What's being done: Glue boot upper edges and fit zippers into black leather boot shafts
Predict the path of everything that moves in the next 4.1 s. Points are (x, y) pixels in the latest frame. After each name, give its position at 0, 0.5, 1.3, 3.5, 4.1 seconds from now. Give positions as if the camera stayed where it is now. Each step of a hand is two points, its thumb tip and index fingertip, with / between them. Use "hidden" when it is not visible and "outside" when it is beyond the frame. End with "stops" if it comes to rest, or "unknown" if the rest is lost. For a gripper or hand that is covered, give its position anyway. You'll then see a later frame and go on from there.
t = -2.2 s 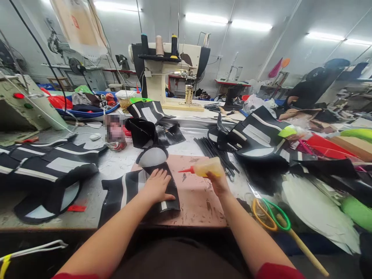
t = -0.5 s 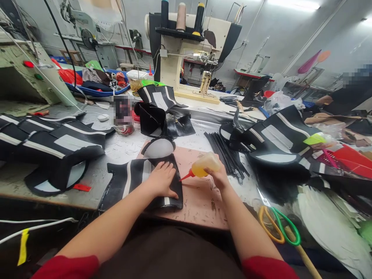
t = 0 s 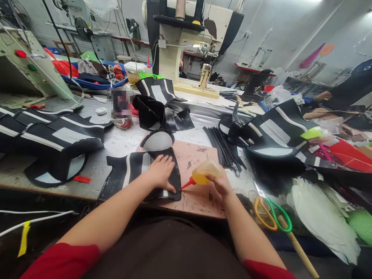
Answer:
glue squeeze bottle with red nozzle: (205, 173) (208, 177) (202, 166) hidden (280, 176)
black boot upper with white reinforcement strips: (144, 170) (144, 171) (145, 171) outside outside
left hand: (174, 193)/(173, 164) (174, 193)/(174, 164) (174, 193)/(173, 164) outside (194, 201)/(200, 192)
right hand: (205, 173)/(207, 162) (208, 182)/(211, 170) (201, 172)/(207, 159) (364, 189)/(324, 170) outside

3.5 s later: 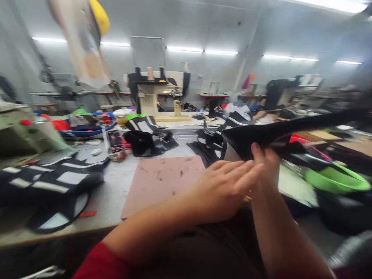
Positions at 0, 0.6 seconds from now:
black boot upper with white reinforcement strips: (270, 136) (303, 253)
left hand: (239, 184)/(257, 165) (188, 192)/(192, 186)
right hand: (250, 142)/(243, 141) (309, 238)/(305, 224)

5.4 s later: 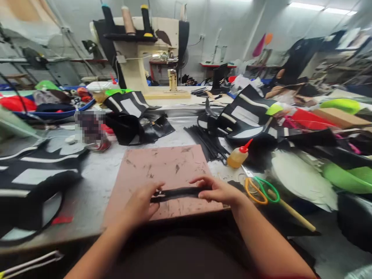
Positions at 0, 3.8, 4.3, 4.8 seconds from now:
black zipper: (180, 193) (167, 205) stops

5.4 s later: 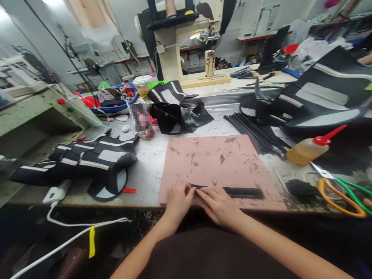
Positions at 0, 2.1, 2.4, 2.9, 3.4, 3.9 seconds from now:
black leather boot upper with gold buckle: (102, 163) (199, 129) (196, 139) (207, 142) (221, 136) (213, 158)
black zipper: (224, 191) (217, 185) stops
left hand: (193, 187)/(191, 192) (186, 129)/(183, 130) (176, 139)/(185, 139) (194, 153)/(192, 140) (210, 144)/(204, 137) (197, 166)/(196, 159)
right hand: (205, 202)/(197, 191) (225, 133)/(220, 135) (213, 154)/(215, 147) (222, 141)/(222, 139) (223, 165)/(221, 161) (206, 170)/(211, 181)

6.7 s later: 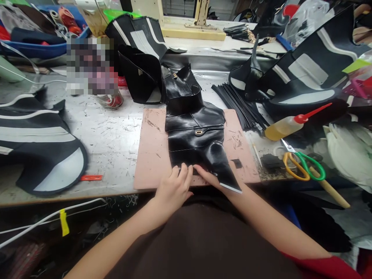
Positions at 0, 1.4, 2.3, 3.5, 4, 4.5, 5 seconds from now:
black leather boot upper with gold buckle: (198, 139) (195, 134) (195, 131) (194, 128) (195, 128) (198, 124) (197, 125)
black zipper: hidden (179, 171) (178, 168) (197, 162) (174, 167) stops
scissors with yellow and green handles: (299, 162) (299, 162) (299, 162) (245, 197) (252, 193) (285, 178) (298, 154)
left hand: (190, 189)/(191, 168) (213, 191)/(217, 172) (221, 185)/(225, 165) (221, 180)/(222, 163) (221, 179)/(222, 163) (220, 174)/(221, 159) (219, 175)/(223, 160)
right hand: (202, 167)/(205, 154) (220, 155)/(226, 157) (230, 160)/(233, 158) (233, 187)/(229, 182) (245, 181)/(236, 181) (277, 179)/(290, 166) (298, 155)/(301, 149)

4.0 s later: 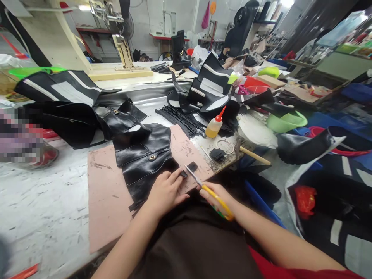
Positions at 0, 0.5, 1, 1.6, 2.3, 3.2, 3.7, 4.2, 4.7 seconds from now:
black leather boot upper with gold buckle: (148, 157) (148, 154) (148, 154) (150, 159) (151, 157) (150, 165) (190, 219) (164, 179) (156, 169)
black zipper: (139, 205) (140, 201) (138, 202) (146, 203) (147, 202) (160, 196) (146, 184) (131, 172) (129, 176)
scissors with yellow and green handles: (209, 195) (232, 167) (231, 146) (232, 148) stops
left hand: (186, 194)/(183, 178) (184, 189)/(181, 175) (184, 190)/(183, 174) (184, 176)/(184, 179) (184, 179)/(186, 179) (138, 192)/(122, 180) outside/(128, 237) (130, 179)/(128, 177) (132, 179)/(130, 177)
right hand: (200, 186)/(199, 189) (227, 171)/(231, 156) (232, 146)/(232, 141) (189, 174)/(187, 178) (188, 177)/(188, 178) (167, 158)/(171, 163) unknown

